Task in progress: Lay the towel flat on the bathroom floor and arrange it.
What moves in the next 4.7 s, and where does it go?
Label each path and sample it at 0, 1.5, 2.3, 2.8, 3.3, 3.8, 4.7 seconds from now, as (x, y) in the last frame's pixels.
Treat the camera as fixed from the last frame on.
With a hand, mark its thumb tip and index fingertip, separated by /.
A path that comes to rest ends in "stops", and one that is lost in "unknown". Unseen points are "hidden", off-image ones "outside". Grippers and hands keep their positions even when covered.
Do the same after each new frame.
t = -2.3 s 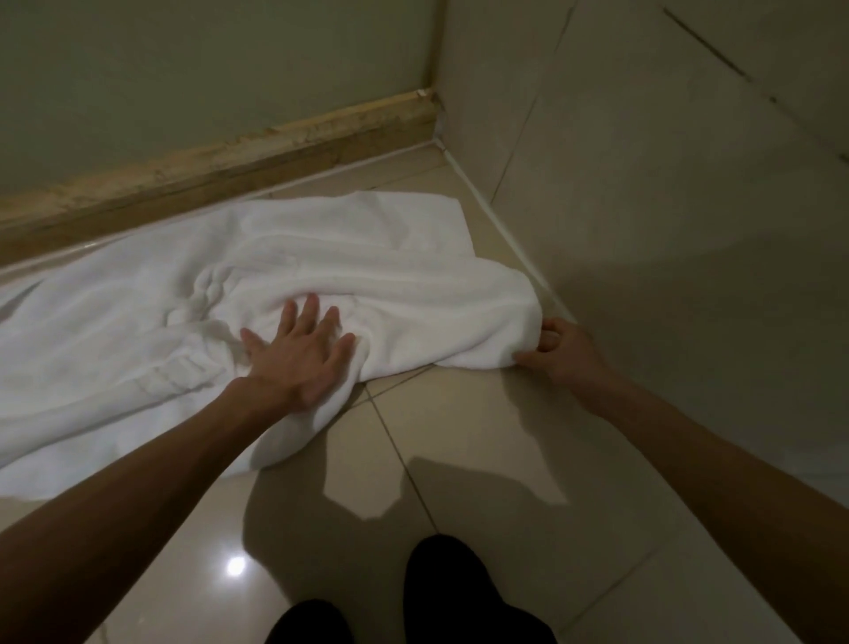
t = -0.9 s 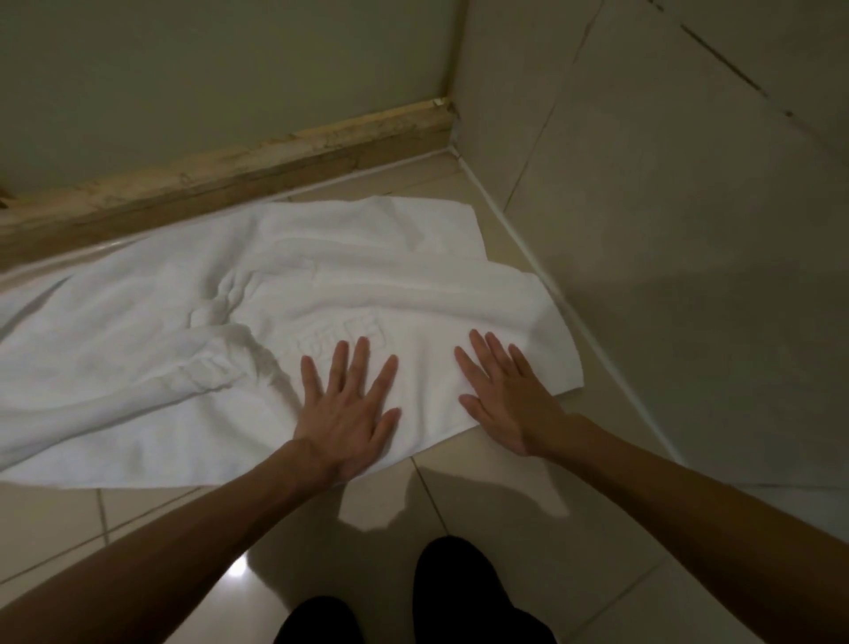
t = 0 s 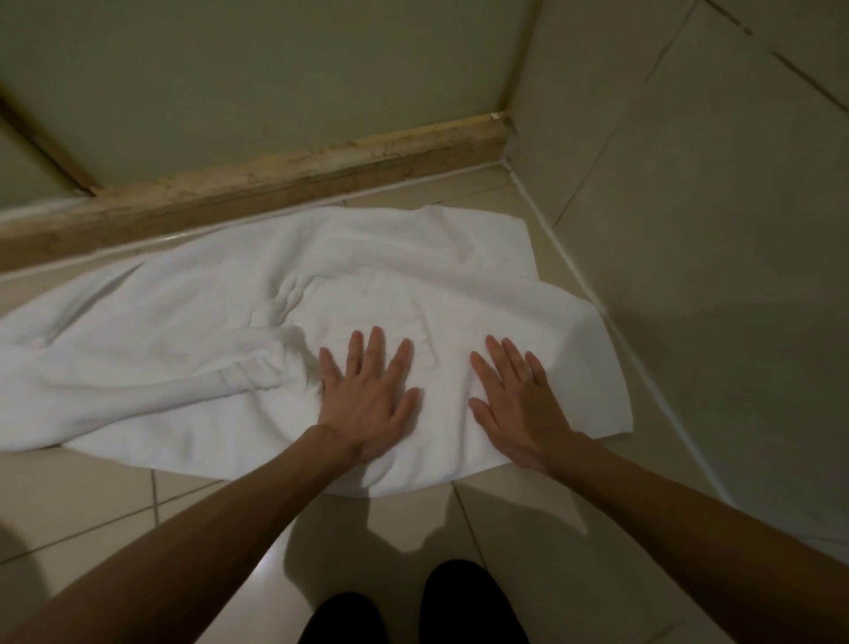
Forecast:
white bath towel: (312, 332) (307, 329) (232, 374) (228, 386) (260, 356) (274, 355) (252, 333)
left hand: (417, 386)/(403, 335) (100, 458)/(93, 440) outside/(24, 625) outside/(22, 624) (73, 504)/(33, 453) (71, 360)/(49, 333) (54, 306)/(17, 273)
right hand: (473, 394)/(479, 354) (142, 458)/(144, 455) (79, 629)/(104, 615) (31, 628)/(68, 607) (117, 469)/(119, 409) (101, 337)/(94, 308) (79, 325)/(55, 306)

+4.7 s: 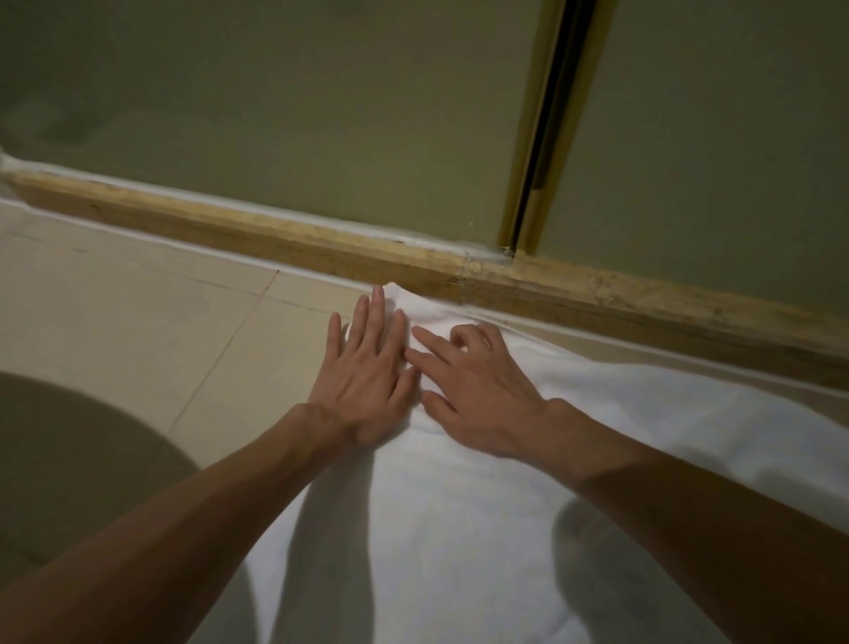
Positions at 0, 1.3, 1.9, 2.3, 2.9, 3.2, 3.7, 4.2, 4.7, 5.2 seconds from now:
white bath towel: (624, 544) outside outside (696, 628) (672, 626) (692, 614) (686, 584) (699, 569) (721, 549) (717, 529)
left hand: (419, 359)/(402, 301) (584, 535)/(583, 456) (735, 579)/(755, 478) outside outside outside outside outside outside outside
right hand: (425, 390)/(410, 350) outside outside outside outside outside outside outside outside outside

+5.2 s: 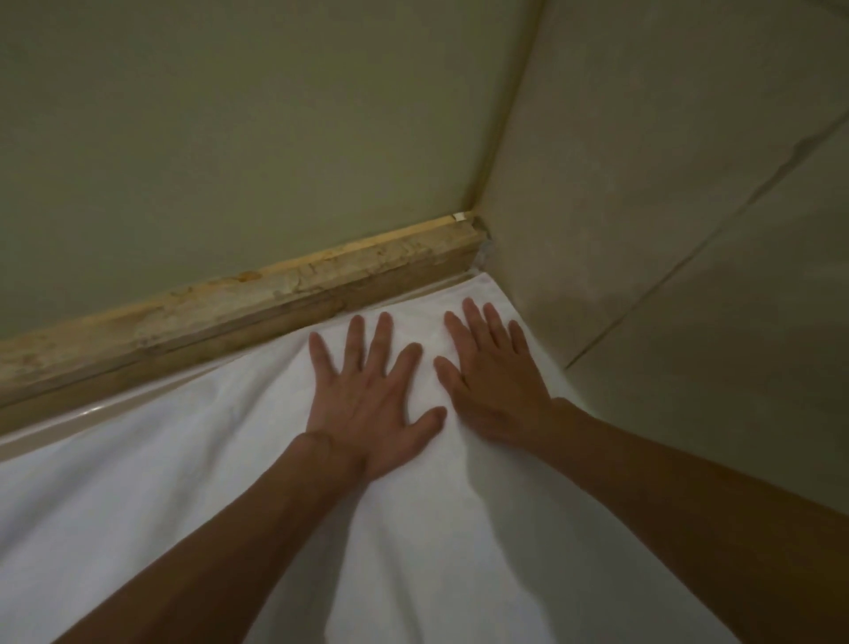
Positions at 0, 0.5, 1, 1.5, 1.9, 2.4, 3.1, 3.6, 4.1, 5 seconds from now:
white bath towel: (186, 571) (180, 558) (157, 582) outside outside outside outside outside outside outside
left hand: (443, 405)/(418, 334) (441, 391)/(417, 324) (440, 392)/(406, 321) (536, 548)/(516, 443) outside/(553, 594) outside outside/(563, 639) outside/(385, 575) outside outside
right hand: (440, 356)/(450, 308) (442, 332)/(450, 303) (437, 352)/(454, 305) (519, 555)/(527, 473) outside/(647, 643) outside outside/(684, 599) outside/(473, 539) (130, 568)/(150, 459) (15, 554)/(9, 465)

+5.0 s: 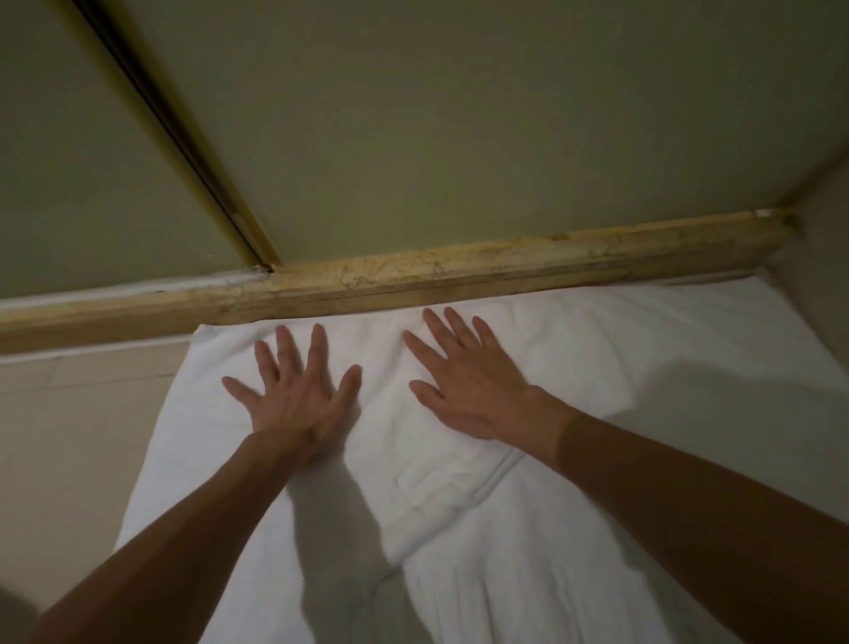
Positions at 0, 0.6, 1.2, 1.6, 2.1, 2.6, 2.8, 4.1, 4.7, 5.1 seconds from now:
white bath towel: (478, 498) (476, 498) (473, 496) (473, 495) (498, 510) (520, 545) (517, 552) (508, 557) stops
left hand: (358, 368)/(318, 322) (292, 362)/(234, 327) (275, 366)/(217, 341) (275, 364)/(215, 340) (398, 420)/(360, 361) outside/(271, 572) outside outside outside outside
right hand: (413, 377)/(408, 326) (365, 402)/(362, 353) (365, 407)/(354, 352) (371, 404)/(360, 353) (438, 500)/(426, 438) outside/(426, 623) outside outside outside outside

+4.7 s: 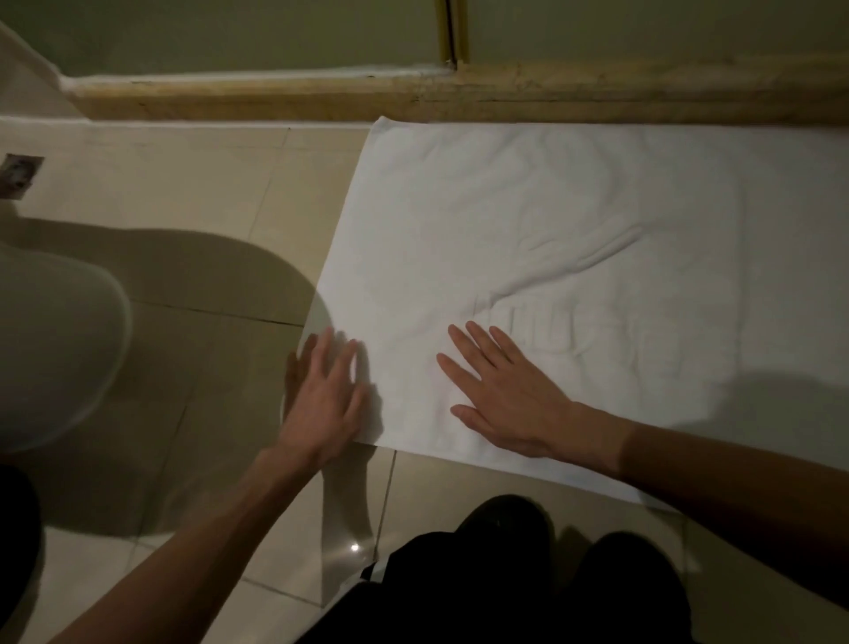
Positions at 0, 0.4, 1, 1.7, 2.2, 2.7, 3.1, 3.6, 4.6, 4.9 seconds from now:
white bath towel: (604, 279) (602, 278) (616, 285) (597, 266) (576, 251) (578, 244) (585, 238) (586, 243) (595, 257) (604, 261)
left hand: (369, 377)/(353, 337) (381, 388)/(365, 339) (505, 318)/(501, 266) (750, 204)/(762, 150) (804, 198)/(806, 150) (809, 209)/(817, 156) (818, 192)/(839, 138) (756, 172)/(763, 127) (663, 174)/(670, 129) (617, 168)/(617, 124)
right hand: (455, 402)/(447, 352) (458, 403)/(453, 352) (535, 338)/(537, 294) (775, 215)/(793, 175) (815, 178)/(848, 140) (844, 171)/outside (829, 175)/(840, 156) (824, 172)/(842, 142) (665, 180)/(678, 140) (668, 179)/(680, 140)

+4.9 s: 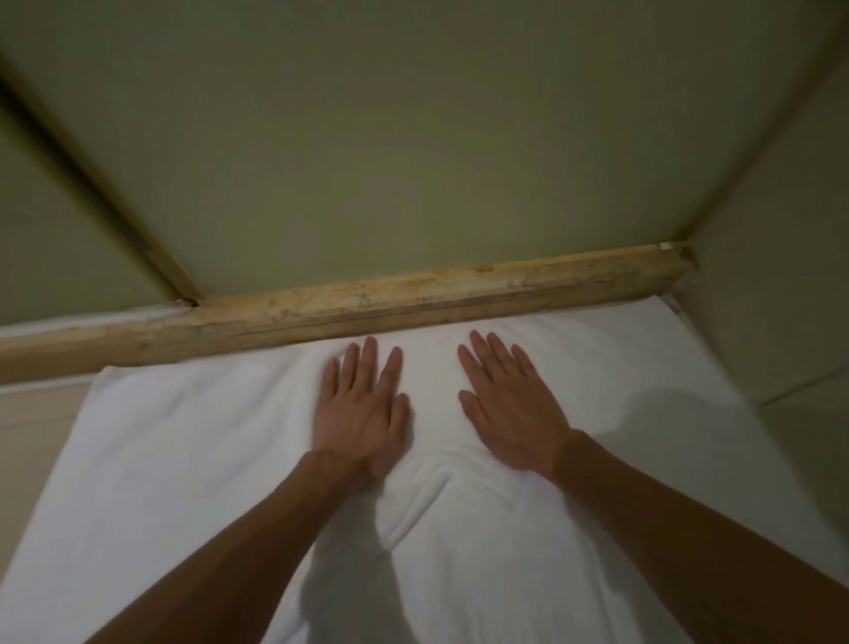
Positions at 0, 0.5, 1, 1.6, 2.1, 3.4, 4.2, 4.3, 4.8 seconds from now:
white bath towel: (424, 505) (421, 500) (417, 497) (409, 494) (417, 498) (403, 541) (413, 562) stops
left hand: (406, 390)/(395, 338) (308, 400)/(294, 350) (281, 407)/(268, 355) (199, 402)/(177, 363) (179, 394)/(148, 362) (541, 514)/(527, 442) (346, 538)/(324, 463) (360, 545)/(336, 464) (330, 564)/(315, 487)
right hand: (463, 389)/(463, 342) (459, 389)/(459, 340) (318, 418)/(323, 363) (318, 421)/(323, 367) (322, 420)/(324, 363) (572, 493)/(578, 433) (536, 496)/(543, 435) (492, 522)/(497, 455) (438, 560)/(442, 484)

